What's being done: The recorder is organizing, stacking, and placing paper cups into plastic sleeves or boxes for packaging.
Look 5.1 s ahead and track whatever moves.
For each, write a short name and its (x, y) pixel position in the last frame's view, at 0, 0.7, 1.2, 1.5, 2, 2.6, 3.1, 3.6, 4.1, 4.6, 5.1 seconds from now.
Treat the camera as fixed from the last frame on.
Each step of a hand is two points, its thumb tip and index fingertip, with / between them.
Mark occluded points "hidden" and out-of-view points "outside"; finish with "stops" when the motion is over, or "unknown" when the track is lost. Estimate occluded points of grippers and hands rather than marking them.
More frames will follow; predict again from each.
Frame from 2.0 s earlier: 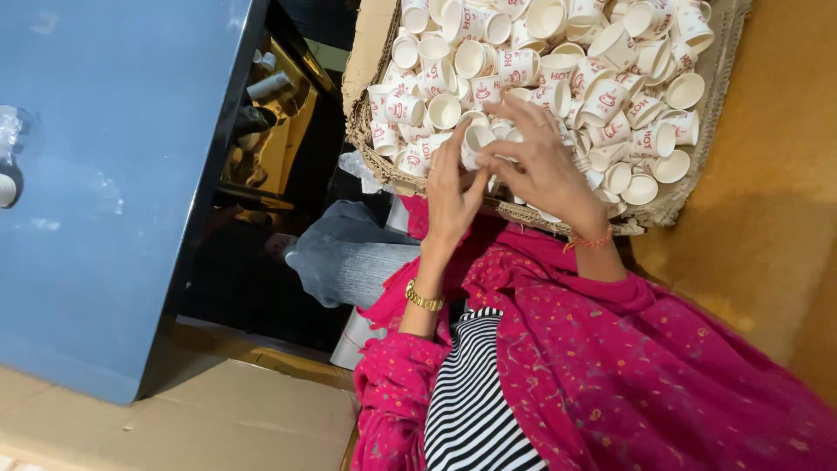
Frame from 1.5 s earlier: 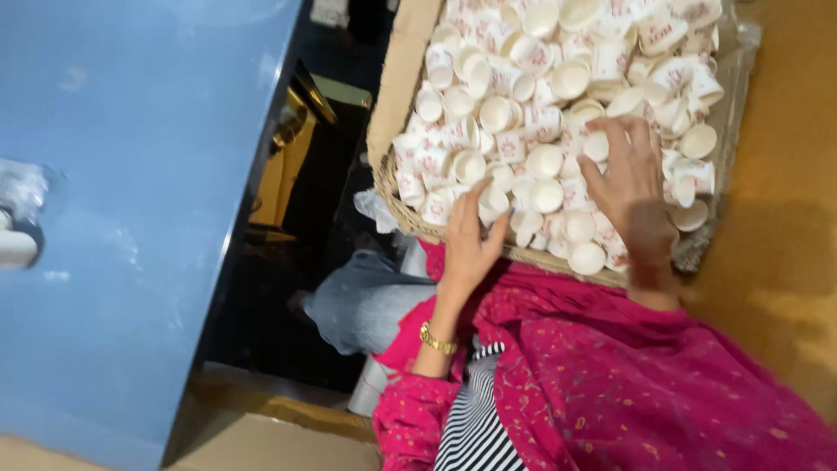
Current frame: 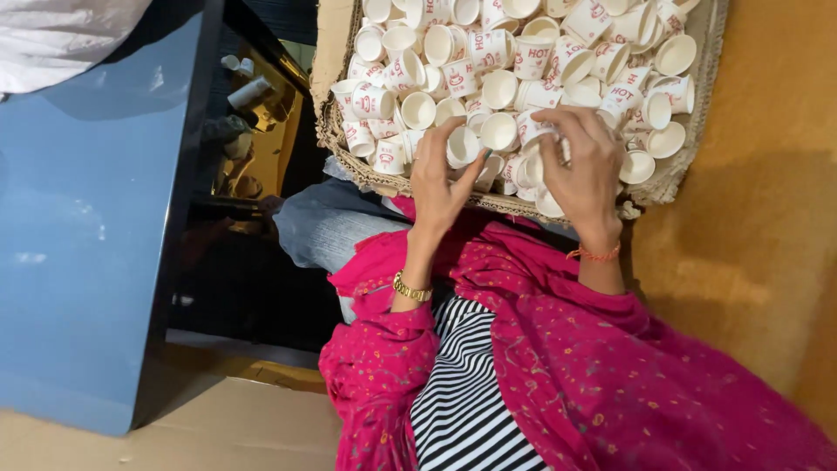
stack of nested paper cups: (462, 147) (470, 146) (463, 144) (467, 155) (436, 140) (446, 140) (440, 139) (441, 141) (451, 141) (451, 155) (461, 167)
white paper cup with red print: hidden (543, 195) (547, 179) (481, 153) hidden hidden hidden hidden hidden hidden hidden
white paper cup with red print: hidden hidden hidden hidden hidden hidden hidden hidden (467, 133) (472, 156) (475, 174)
left hand: (482, 150)/(458, 118) (489, 156)/(475, 119) (482, 155)/(469, 120) (484, 166)/(468, 115) (458, 145)/(427, 109) (468, 150)/(443, 109) (467, 148)/(436, 110) (464, 149)/(435, 109) (469, 160)/(448, 112) (475, 172)/(462, 121) (498, 188)/(479, 140)
right hand: (543, 142)/(539, 114) (543, 137)/(564, 109) (534, 203)/(551, 162) (486, 166)/(495, 120) (509, 143)/(503, 130) (485, 130)/(508, 100) (477, 143)/(471, 124) (485, 160)/(482, 137) (478, 146)/(464, 118) (488, 147)/(475, 126) (486, 163)/(468, 108)

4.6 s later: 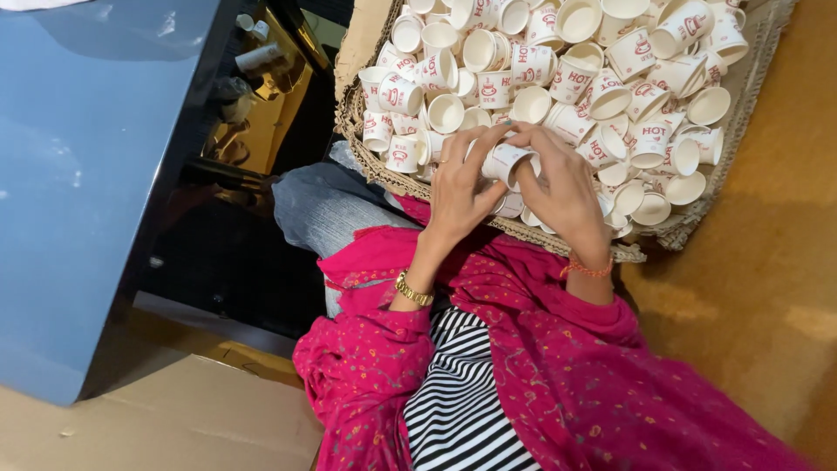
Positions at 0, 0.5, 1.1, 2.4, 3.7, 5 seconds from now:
stack of nested paper cups: (487, 158) (494, 172) (469, 144) (470, 145) (483, 155) (480, 146)
white paper cup with red print: (510, 164) (508, 182) hidden hidden hidden hidden
left hand: (507, 180)/(505, 126) (528, 200)/(520, 149) (499, 151)/(469, 117) (489, 145)/(470, 120) (503, 161)/(483, 129) (483, 149)/(471, 125)
right hand: (528, 158)/(520, 134) (519, 173)/(512, 114) (501, 205)/(504, 174) (519, 133)/(521, 114) (520, 168)/(517, 117) (504, 125)/(494, 73)

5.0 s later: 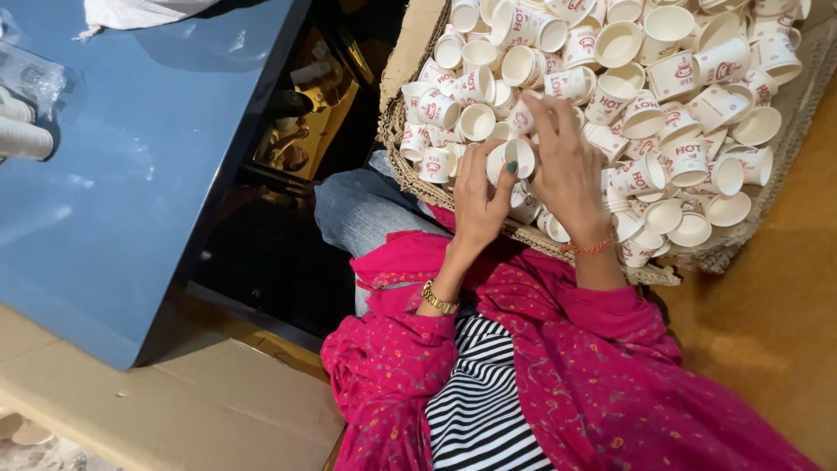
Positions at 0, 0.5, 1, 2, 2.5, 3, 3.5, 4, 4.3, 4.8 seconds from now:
stack of nested paper cups: (509, 162) (505, 157) (505, 171) (505, 166) (509, 165) (502, 161) (508, 172) (507, 170) (510, 171) (520, 186)
white paper cup with red print: hidden hidden hidden (590, 80) (593, 114) (540, 144) hidden hidden hidden hidden
white paper cup with red print: hidden hidden hidden hidden hidden hidden hidden hidden (595, 157) (551, 187)
left hand: (511, 164)/(501, 142) (516, 159)/(493, 134) (519, 169)/(499, 152) (521, 163)/(501, 148) (520, 163)/(502, 148) (516, 159)/(497, 142) (528, 172)/(503, 151) (523, 164)/(498, 153) (528, 169)/(498, 153) (549, 200)/(517, 162)
right hand: (533, 143)/(526, 94) (559, 125)/(571, 134) (543, 126)/(535, 121) (583, 107)/(594, 99) (568, 128)/(604, 139) (547, 153)/(568, 131) (513, 177)/(519, 176) (548, 188)/(544, 155) (599, 149)/(576, 128) (539, 184)/(532, 143)

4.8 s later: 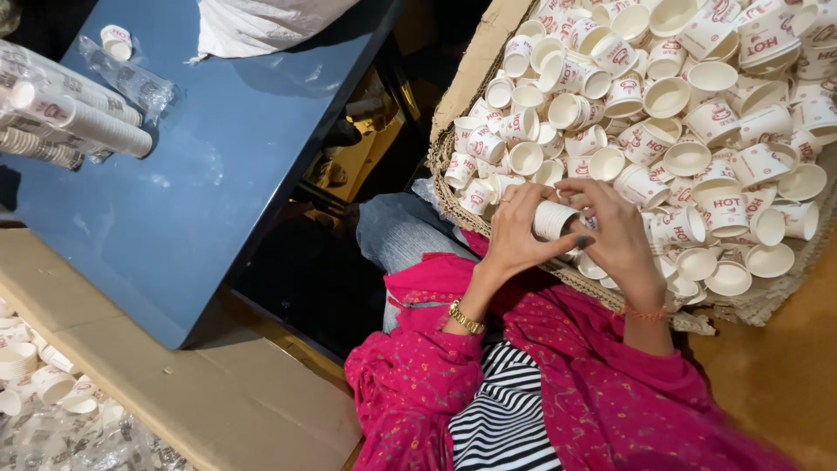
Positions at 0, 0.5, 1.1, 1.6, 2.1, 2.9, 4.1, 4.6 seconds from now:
stack of nested paper cups: (553, 220) (552, 212) (548, 213) (536, 215) (548, 210) (552, 207) (559, 216) (558, 211)
white paper cup with red print: hidden (671, 158) (640, 186) (582, 207) (578, 212) hidden hidden hidden
left hand: (580, 235)/(552, 198) (572, 210)/(547, 193) (568, 214)/(542, 198) (551, 202)/(541, 201) (550, 194)/(540, 191) (563, 207)/(547, 189) (583, 230)/(553, 203) (579, 216)/(544, 196)
right hand: (571, 221)/(567, 181) (648, 179)/(668, 157) (683, 179)/(656, 194) (565, 226)/(577, 207) (552, 245)/(567, 207) (607, 196)/(611, 183) (593, 217)/(581, 175) (619, 188)/(625, 179)

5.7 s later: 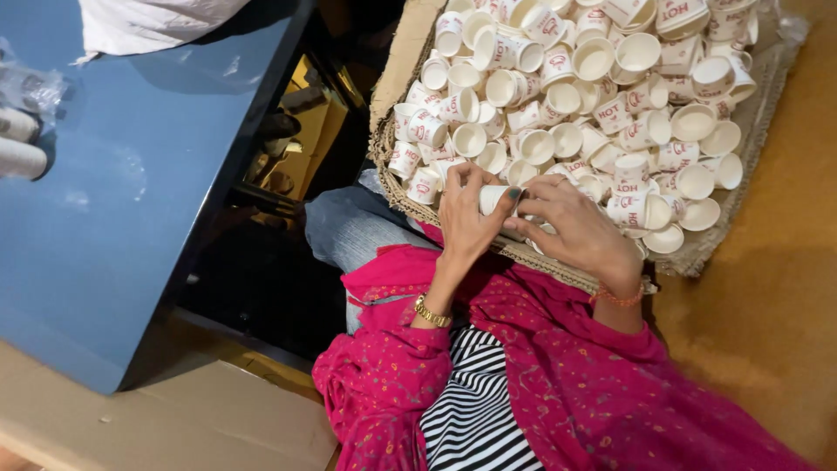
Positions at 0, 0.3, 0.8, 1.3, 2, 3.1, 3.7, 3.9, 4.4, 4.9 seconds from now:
stack of nested paper cups: (497, 200) (506, 203) (506, 197) (499, 189) (509, 185) (507, 186) (514, 197) (515, 197) (511, 191) (514, 189)
white paper cup with red print: hidden hidden (562, 135) (536, 171) hidden hidden hidden hidden hidden hidden
left hand: (515, 186)/(490, 181) (521, 197)/(500, 190) (516, 186)/(498, 181) (513, 180)/(494, 175) (519, 186)/(500, 170) (522, 187)/(498, 171) (532, 203)/(504, 183) (530, 205)/(500, 182) (517, 190)/(496, 180) (529, 191)/(498, 177)
right hand: (519, 225)/(522, 208) (540, 185)/(543, 173) (556, 150)/(570, 145) (528, 168)/(547, 160) (562, 156)/(552, 141) (540, 159)/(545, 156) (548, 174)/(520, 139) (547, 168)/(542, 149) (547, 183)/(549, 165) (574, 146)/(578, 145)

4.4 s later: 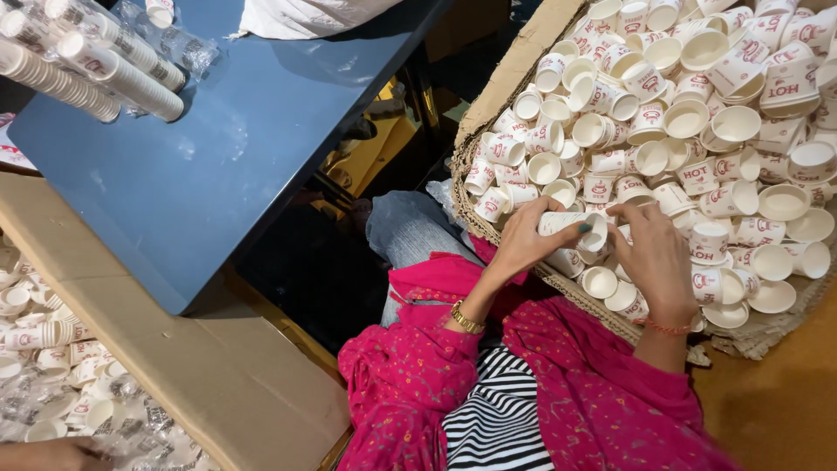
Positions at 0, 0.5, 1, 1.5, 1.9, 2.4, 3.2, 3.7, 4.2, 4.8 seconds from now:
white paper cup with red print: hidden hidden hidden hidden hidden hidden (657, 200) (612, 231) (599, 238) hidden
left hand: (577, 228)/(557, 214) (589, 232)/(560, 212) (577, 222)/(549, 213) (580, 237)/(545, 213) (578, 232)/(571, 212) (591, 247)/(574, 217) (583, 238)/(568, 215) (582, 235)/(567, 211) (589, 259)/(568, 222) (593, 250)/(566, 212)
right hand: (608, 228)/(613, 211) (646, 197)/(650, 197) (581, 237)/(586, 227) (617, 209)/(621, 192) (613, 223)/(618, 208) (659, 197)/(664, 191) (677, 200)/(689, 195) (620, 227)/(618, 196) (602, 238)/(604, 198) (629, 201)/(638, 201)

